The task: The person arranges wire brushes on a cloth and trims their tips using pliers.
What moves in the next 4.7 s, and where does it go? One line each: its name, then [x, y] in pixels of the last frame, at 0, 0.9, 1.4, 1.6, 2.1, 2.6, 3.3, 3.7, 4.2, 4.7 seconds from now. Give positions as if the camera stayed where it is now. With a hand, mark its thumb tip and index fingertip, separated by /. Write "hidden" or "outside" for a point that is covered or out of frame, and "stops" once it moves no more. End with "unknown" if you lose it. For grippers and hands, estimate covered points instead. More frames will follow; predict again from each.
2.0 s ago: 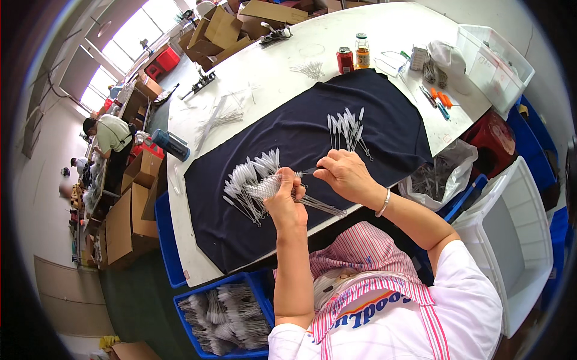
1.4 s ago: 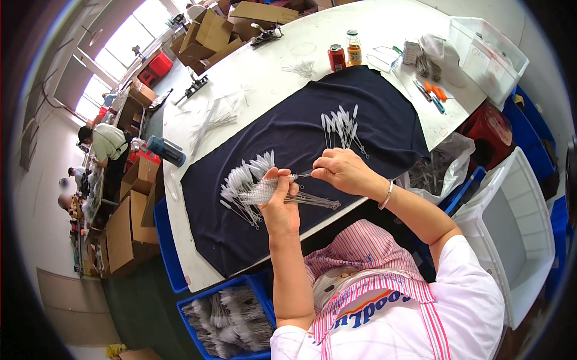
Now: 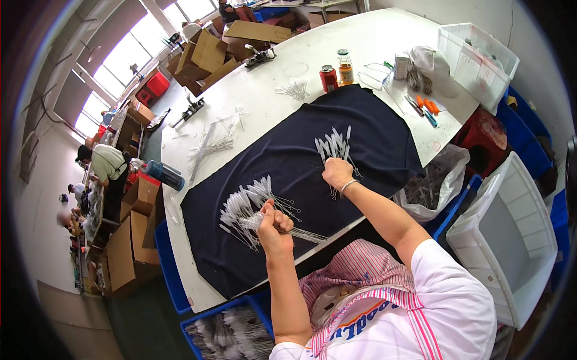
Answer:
small black snips: hidden [319, 199] [301, 200] [294, 201] [296, 201] [302, 201] [315, 190] [322, 184] [314, 197] [307, 201]
thick bundle of wire brushes: [278, 228] [270, 227] [265, 230] [271, 230] [276, 227] [277, 226] [272, 232] [277, 225] [280, 223] [285, 226]
white wire brush: hidden hidden hidden hidden hidden hidden hidden [303, 189] [299, 203] [302, 204]
left hand: [266, 203]/[272, 201] [266, 199]/[266, 204] [260, 200]/[260, 210] [263, 200]/[264, 208] [270, 200]/[271, 206] [279, 204]/[274, 197] [264, 209]/[261, 203] [268, 201]/[268, 196] [277, 196]/[275, 195] [282, 200]/[278, 198]
right hand: [327, 170]/[330, 170] [311, 206]/[316, 204] [297, 187]/[297, 189] [297, 206]/[301, 197] [300, 203]/[304, 198] [307, 202]/[309, 200] [318, 170]/[326, 168] [315, 197]/[318, 198] [319, 202]/[320, 193] [313, 203]/[319, 198]

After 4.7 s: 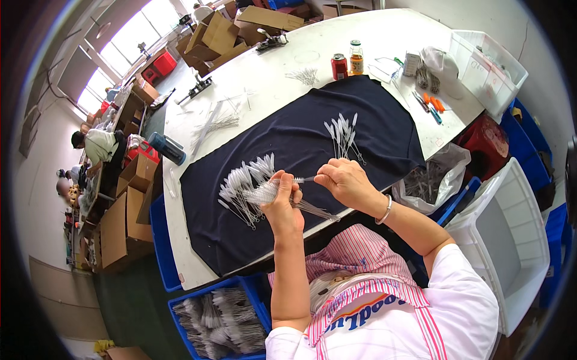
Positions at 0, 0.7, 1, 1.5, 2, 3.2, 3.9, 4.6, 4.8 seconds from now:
small black snips: [311, 178] [313, 180] [313, 180] [322, 169] [328, 160] [311, 173] [312, 180] [334, 169] [334, 169]
white wire brush: hidden hidden hidden [338, 154] [320, 170] [302, 181] [306, 180] [315, 168] [316, 170]
left hand: [286, 174]/[283, 172] [289, 183]/[282, 173] [289, 184]/[281, 175] [273, 188]/[269, 182] [284, 172]/[283, 169] [284, 182]/[278, 175] [288, 182]/[279, 176] [291, 176]/[287, 170] [291, 173]/[287, 167]
right hand: [317, 180]/[323, 177] [320, 179]/[321, 178] [320, 180]/[321, 178] [332, 150]/[342, 149] [320, 170]/[322, 170] [317, 176]/[321, 174] [320, 178]/[321, 178] [324, 177]/[328, 183] [325, 178]/[329, 184]

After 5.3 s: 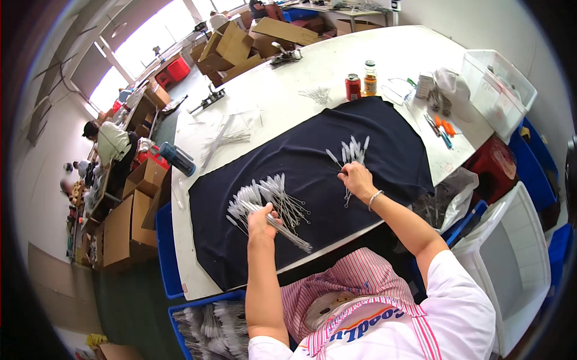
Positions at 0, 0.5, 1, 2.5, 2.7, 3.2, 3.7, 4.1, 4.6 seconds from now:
small black snips: [341, 194] [335, 194] [330, 194] [326, 200] [324, 199] [344, 175] [345, 182] [346, 187] [347, 194]
thick bundle of wire brushes: [273, 223] [260, 212] hidden hidden hidden hidden hidden hidden hidden
white wire brush: [340, 166] [342, 156] [319, 206] [316, 203] [317, 202] [320, 199] [301, 229] [311, 232] [309, 221]
left hand: [271, 204]/[263, 202] [253, 196]/[236, 200] [289, 184]/[290, 177] [295, 192]/[293, 201] [298, 190]/[295, 201] [299, 191]/[297, 197] [270, 201]/[282, 202] [295, 197]/[298, 195] [315, 192]/[311, 187]
right hand: [340, 175]/[345, 172] [340, 158]/[342, 158] [320, 210]/[322, 211] [330, 204]/[336, 195] [330, 202]/[336, 197] [348, 177]/[349, 176] [354, 172]/[361, 172] [354, 175]/[356, 176] [338, 212]/[340, 210]

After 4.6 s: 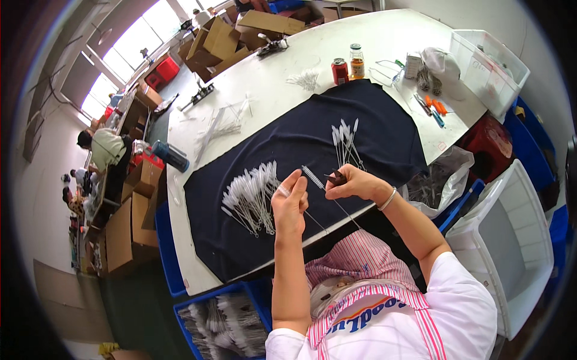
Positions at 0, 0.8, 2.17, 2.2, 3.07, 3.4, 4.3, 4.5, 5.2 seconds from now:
small black snips: [336, 178] [312, 189] hidden hidden [339, 189] [320, 186] [315, 186] [313, 188] [324, 188]
white wire brush: [328, 193] [303, 190] [309, 194] [308, 196] hidden hidden hidden hidden hidden
white wire brush: hidden hidden hidden hidden [316, 194] [305, 193] [307, 189] [309, 189] hidden
left hand: [303, 178]/[300, 173] [282, 185]/[281, 183] [281, 184]/[279, 185] [281, 183]/[279, 185] [287, 179]/[285, 174] [282, 183]/[283, 185] [289, 186]/[285, 180] [291, 185]/[286, 176] [270, 192]/[272, 190]
right hand: [328, 197]/[331, 195] [317, 193]/[320, 188] [343, 157]/[353, 153] [344, 157]/[353, 154] [329, 200]/[337, 200] [321, 195]/[326, 185] [321, 186]/[325, 183] [319, 189]/[323, 186] [343, 159]/[347, 158]

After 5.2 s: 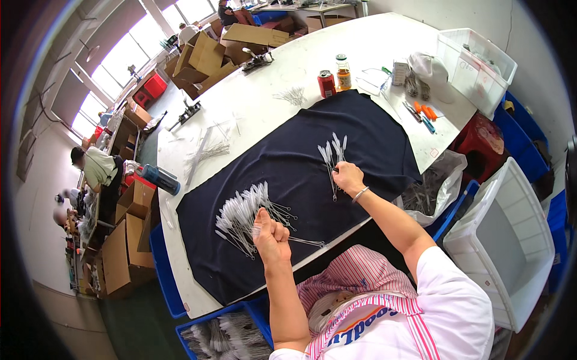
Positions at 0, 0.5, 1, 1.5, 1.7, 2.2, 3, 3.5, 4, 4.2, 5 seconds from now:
small black snips: [317, 206] [325, 206] [303, 210] [333, 177] [331, 182] [324, 198] [309, 205] [302, 207] [312, 201] [316, 199] [330, 191]
left hand: [263, 213]/[265, 210] [271, 202]/[274, 194] [273, 209]/[272, 200] [261, 212]/[265, 208] [259, 214]/[264, 212] [266, 203]/[269, 196] [269, 209]/[267, 202] [274, 210]/[272, 206] [264, 212]/[263, 208] [261, 212]/[262, 209] [271, 203]/[270, 199]
right hand: [334, 172]/[339, 170] [319, 224]/[320, 221] [310, 210]/[314, 208] [323, 182]/[333, 180] [323, 175]/[331, 173] [316, 213]/[320, 212] [311, 213]/[312, 200] [308, 211]/[313, 204] [328, 179]/[338, 178] [332, 181]/[339, 180] [324, 206]/[326, 207]

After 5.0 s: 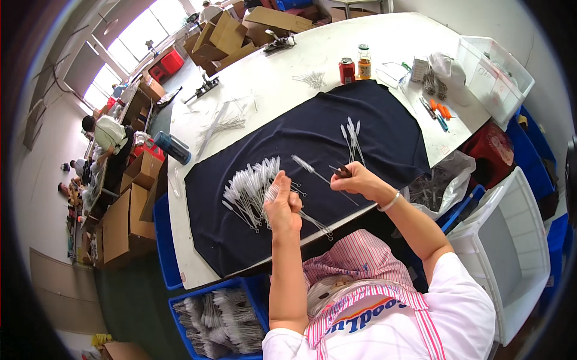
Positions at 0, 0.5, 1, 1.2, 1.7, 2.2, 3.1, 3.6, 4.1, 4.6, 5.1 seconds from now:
small black snips: [342, 172] [321, 182] [317, 183] [324, 180] [320, 184] [347, 152] [345, 185] [319, 180] [321, 184] [323, 183] [351, 162]
white wire brush: [323, 178] [309, 185] [312, 185] [312, 185] [315, 184] [316, 194] hidden hidden hidden hidden hidden
left hand: [283, 176]/[282, 173] [287, 175]/[286, 176] [291, 178]/[288, 178] [290, 181]/[286, 174] [294, 183]/[288, 173] [278, 185]/[281, 182] [281, 171]/[281, 166] [291, 178]/[288, 176] [294, 179]/[289, 172] [294, 178]/[292, 173] [287, 181]/[285, 175]
right hand: [334, 185]/[337, 187] [324, 189]/[330, 180] [323, 186]/[329, 184] [328, 182]/[334, 178] [326, 185]/[330, 183] [344, 154]/[351, 154] [335, 192]/[338, 187] [324, 186]/[329, 178] [328, 184]/[332, 182] [329, 182]/[331, 183] [342, 163]/[350, 162]

